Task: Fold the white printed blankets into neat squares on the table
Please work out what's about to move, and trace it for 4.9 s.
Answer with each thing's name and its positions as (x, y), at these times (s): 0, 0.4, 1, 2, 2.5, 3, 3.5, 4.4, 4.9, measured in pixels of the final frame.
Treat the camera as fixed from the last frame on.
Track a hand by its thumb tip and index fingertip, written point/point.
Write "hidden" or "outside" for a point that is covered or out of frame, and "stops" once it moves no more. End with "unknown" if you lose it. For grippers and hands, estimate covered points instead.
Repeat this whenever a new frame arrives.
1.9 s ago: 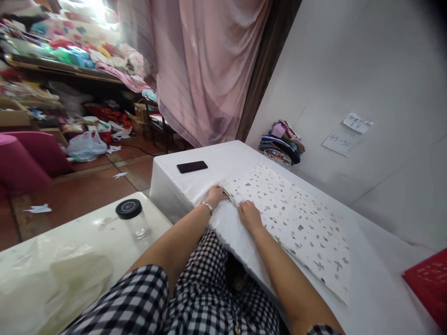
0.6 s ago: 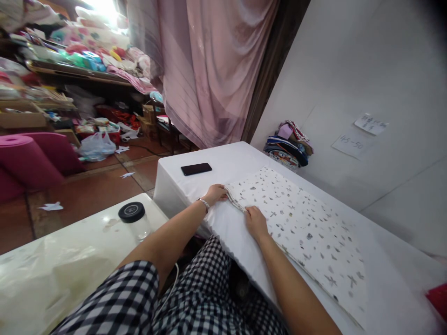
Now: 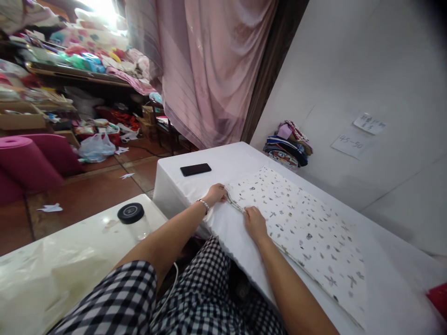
white printed blanket: (298, 221) (297, 221) (297, 220) (288, 212) (282, 206) (285, 206) (283, 205) (278, 203) (278, 202)
right hand: (246, 212)/(243, 211) (246, 212)/(243, 211) (246, 212)/(244, 211) (243, 213)/(243, 212) (243, 213)/(243, 211) (293, 265)/(291, 251) (379, 327)/(368, 328) (362, 313)/(366, 323) (366, 300)/(368, 306)

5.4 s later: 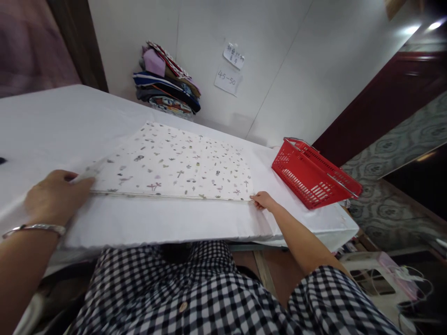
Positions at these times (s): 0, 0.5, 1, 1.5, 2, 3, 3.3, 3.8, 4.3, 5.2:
white printed blanket: (183, 163) (185, 166) (189, 167) (190, 167) (192, 167) (191, 167) (191, 167) (190, 167) (189, 168) (190, 171)
left hand: (98, 178)/(77, 176) (86, 177)/(69, 176) (103, 172)/(82, 168) (200, 199)/(200, 199) (200, 193)/(200, 196) (197, 192)/(199, 195) (202, 198)/(204, 200) (210, 196)/(210, 197) (208, 202)/(209, 206) (208, 205)/(208, 209)
right hand: (250, 198)/(255, 201) (255, 199)/(258, 202) (255, 199)/(253, 201) (234, 202)/(230, 201) (232, 203)/(230, 200) (235, 197)/(229, 194) (235, 199)/(229, 200) (233, 200)/(228, 201) (232, 202)/(228, 201) (232, 209)/(230, 208)

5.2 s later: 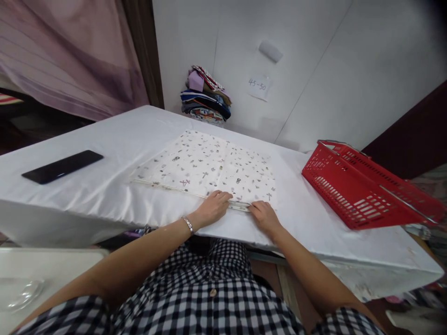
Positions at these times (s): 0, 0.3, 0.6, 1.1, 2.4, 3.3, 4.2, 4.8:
left hand: (227, 203)/(227, 207) (231, 204)/(230, 206) (233, 203)/(233, 206) (232, 204)/(232, 207) (231, 203)/(237, 200) (231, 206)/(238, 204) stops
right hand: (251, 210)/(249, 209) (251, 210)/(249, 209) (248, 212)/(245, 201) (244, 204)/(242, 204) (274, 217)/(267, 207) (271, 203)/(264, 201) (259, 189)/(260, 181) (272, 186)/(271, 183)

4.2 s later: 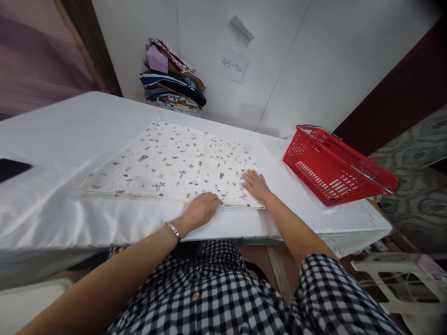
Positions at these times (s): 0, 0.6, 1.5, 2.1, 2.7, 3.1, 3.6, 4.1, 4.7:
left hand: (215, 207)/(221, 204) (215, 206)/(221, 204) (216, 205)/(222, 203) (216, 205)/(221, 203) (216, 205)/(221, 203) (216, 206)/(221, 203) (216, 209)/(221, 206) (253, 231)/(258, 217) (254, 236)/(259, 215)
right hand: (243, 183)/(243, 174) (255, 178)/(254, 174) (267, 201)/(261, 197) (265, 206)/(258, 203) (263, 209)/(259, 204) (266, 209)/(263, 208) (267, 215)/(261, 211) (266, 214)/(261, 211) (244, 180)/(247, 172)

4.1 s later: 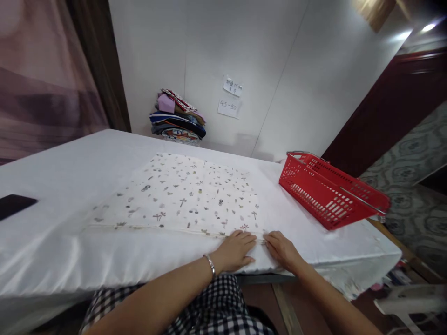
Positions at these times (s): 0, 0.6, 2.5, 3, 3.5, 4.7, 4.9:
white printed blanket: (190, 195) (192, 197) (192, 211) (191, 195) (195, 200) (190, 202) (191, 201)
right hand: (268, 242)/(262, 239) (243, 205)/(246, 197) (246, 169)/(248, 167) (222, 181)/(221, 177) (225, 190)/(224, 184) (214, 169)/(216, 166) (214, 169)/(216, 166)

